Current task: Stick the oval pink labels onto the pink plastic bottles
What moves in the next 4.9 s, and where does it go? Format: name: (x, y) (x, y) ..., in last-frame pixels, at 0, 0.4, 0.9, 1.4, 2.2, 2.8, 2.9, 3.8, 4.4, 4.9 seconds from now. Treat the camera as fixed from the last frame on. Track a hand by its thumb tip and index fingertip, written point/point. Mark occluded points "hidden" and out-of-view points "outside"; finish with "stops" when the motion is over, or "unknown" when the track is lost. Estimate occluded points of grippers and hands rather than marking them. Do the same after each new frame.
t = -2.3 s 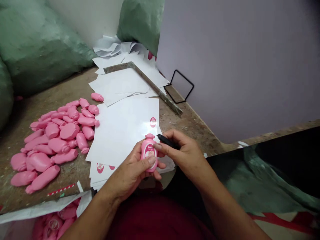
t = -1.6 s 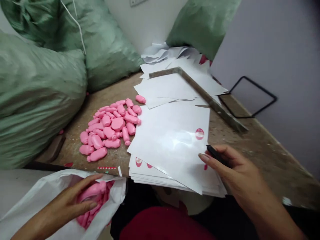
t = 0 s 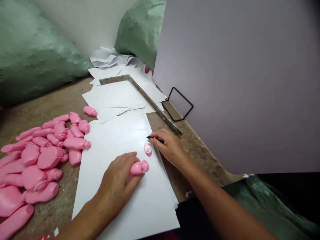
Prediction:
black pen-shaped tool: (157, 139) (160, 145) (159, 146) (159, 145) (156, 156) (169, 168) (163, 175) (156, 180) (155, 179) (169, 181)
pink plastic bottle: (138, 168) (147, 161) (147, 162) (147, 161) (132, 144) (134, 176) (135, 187) (135, 192) (135, 184) (134, 190)
oval pink label: (148, 149) (148, 149) (148, 149) (148, 149) (147, 149) (156, 187) (149, 196) (138, 202) (141, 198) (136, 196)
left hand: (139, 170)/(143, 165) (141, 167)/(151, 151) (141, 167)/(151, 152) (141, 168)/(150, 149) (140, 144)/(140, 141) (137, 162)/(139, 155) (129, 165)/(138, 161) (122, 171)/(137, 164) (139, 178)/(138, 162) (142, 181)/(140, 166)
right hand: (152, 139)/(148, 140) (156, 144)/(152, 145) (156, 145)/(152, 146) (156, 144)/(151, 145) (149, 159)/(147, 145) (154, 172)/(157, 163) (150, 180)/(154, 163) (142, 184)/(148, 167) (142, 180)/(145, 169) (157, 179)/(158, 174)

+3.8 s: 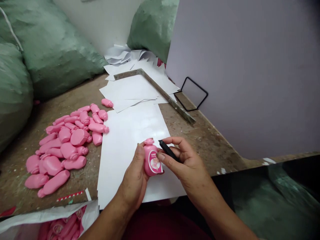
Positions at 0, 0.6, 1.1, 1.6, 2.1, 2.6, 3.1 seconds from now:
black pen-shaped tool: (169, 151) (169, 151) (181, 152) (180, 154) (176, 151) (180, 140) (184, 141)
pink plastic bottle: (151, 158) (150, 154) (150, 158) (150, 164) (104, 191) hidden hidden
oval pink label: (155, 162) (156, 162) (152, 160) (151, 165) (105, 187) hidden hidden
left hand: (141, 141)/(152, 142) (155, 150)/(152, 141) (157, 152)/(154, 144) (151, 154)/(153, 148) (104, 193)/(108, 174) unknown
right hand: (157, 152)/(162, 143) (157, 151)/(159, 144) (170, 150)/(171, 148) (167, 156)/(171, 155) (163, 154)/(161, 147) (171, 142)/(175, 146) (174, 142)/(176, 145)

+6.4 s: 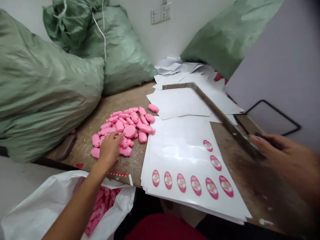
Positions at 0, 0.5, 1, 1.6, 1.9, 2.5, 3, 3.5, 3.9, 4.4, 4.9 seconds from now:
black pen-shaped tool: hidden (212, 185) (212, 185) (209, 184) (209, 185) (228, 178) (225, 179) (223, 180) (221, 177) (210, 173) (204, 180)
pink plastic bottle: (122, 141) (153, 143) (184, 158) (185, 157) (183, 156) (198, 171) (198, 174) (199, 174) (201, 176) (94, 198) hidden
oval pink label: (196, 185) (196, 185) (196, 185) (196, 185) (195, 184) (201, 178) (198, 179) (198, 178) (200, 178) hidden hidden
left hand: (118, 140)/(124, 135) (157, 149)/(151, 143) (188, 150)/(184, 151) (190, 151)/(185, 150) (188, 150)/(185, 152) (191, 152)/(197, 157) (186, 152)/(198, 160) (197, 160)/(199, 161) (218, 194)/(207, 166) (99, 199)/(106, 175) (112, 159)/(112, 151)

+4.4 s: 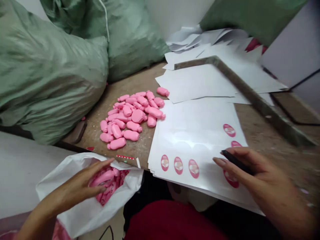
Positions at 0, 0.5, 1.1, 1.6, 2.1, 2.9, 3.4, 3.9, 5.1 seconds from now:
black pen-shaped tool: (238, 162) (227, 170) (216, 170) (213, 169) (214, 168) (215, 170) (217, 171) (235, 172) (247, 169)
pink plastic bottle: (117, 143) (120, 140) (187, 138) (186, 138) (184, 138) (185, 138) (185, 139) (184, 139) (205, 158)
oval pink label: (194, 168) (194, 168) (194, 168) (194, 168) (194, 168) (194, 168) (194, 168) (201, 164) (209, 163)
left hand: (110, 179)/(116, 158) (122, 144)/(122, 137) (199, 146)/(190, 136) (190, 132)/(191, 135) (189, 132)/(189, 135) (189, 133)/(190, 136) (188, 133)/(190, 136) (189, 134)/(190, 136) (196, 139)/(213, 145)
right hand: (217, 157)/(224, 157) (216, 164)/(211, 164) (208, 163)/(206, 165) (208, 162)/(206, 165) (208, 162)/(207, 166) (210, 164)/(208, 167) (209, 165)/(208, 167) (208, 161)/(219, 172) (218, 158)/(218, 166)

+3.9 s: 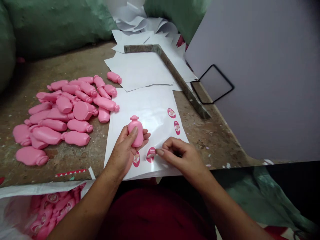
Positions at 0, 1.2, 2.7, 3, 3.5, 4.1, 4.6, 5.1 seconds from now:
black pen-shaped tool: (174, 153) (182, 151) (182, 149) (180, 148) (184, 144) (161, 142) (154, 153) (154, 152)
pink plastic bottle: (135, 132) (155, 151) (154, 149) (154, 149) (157, 158) hidden hidden hidden
pink plastic bottle: (77, 139) (77, 139) (77, 139) (77, 139) (77, 139) (77, 139) (66, 138) (128, 135)
oval pink label: (151, 155) (156, 155) (155, 153) (154, 153) (157, 159) hidden hidden hidden
left hand: (139, 127)/(140, 127) (143, 134)/(158, 134) (149, 137)/(156, 132) (161, 144)/(158, 135) (172, 173)/(162, 143) (48, 169)/(53, 154) (76, 140)/(72, 132) (135, 131)/(132, 128)
right hand: (156, 149)/(165, 156) (163, 148)/(163, 155) (162, 144)/(164, 153) (167, 142)/(166, 147) (167, 144)/(173, 137) (160, 142)/(158, 144) (149, 151)/(146, 151) (149, 149)/(148, 152)

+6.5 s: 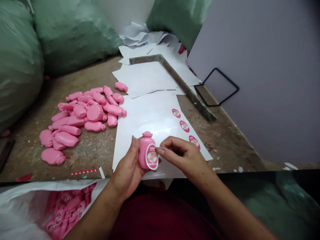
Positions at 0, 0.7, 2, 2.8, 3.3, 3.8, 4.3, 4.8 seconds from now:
black pen-shaped tool: (175, 151) (175, 151) (157, 154) (154, 155) (155, 155) (168, 148) (172, 154) (173, 154)
pink plastic bottle: (53, 157) (53, 157) (51, 151) (132, 138) (131, 138) (131, 140) (146, 155) (147, 156)
oval pink label: (133, 160) (133, 160) (133, 160) (133, 160) (133, 160) (146, 156) (148, 161) (148, 161)
left hand: (137, 135)/(151, 137) (149, 141)/(155, 138) (61, 152)/(63, 146) (138, 136)/(133, 130) (133, 134)/(132, 129) (136, 137)/(134, 132) (135, 138)/(151, 139) (141, 141)/(154, 140)
right hand: (156, 148)/(161, 156) (157, 149)/(161, 157) (151, 151)/(150, 152) (149, 152)/(149, 155) (149, 151)/(150, 154) (150, 147)/(162, 154) (151, 153)/(160, 160) (152, 152)/(162, 159)

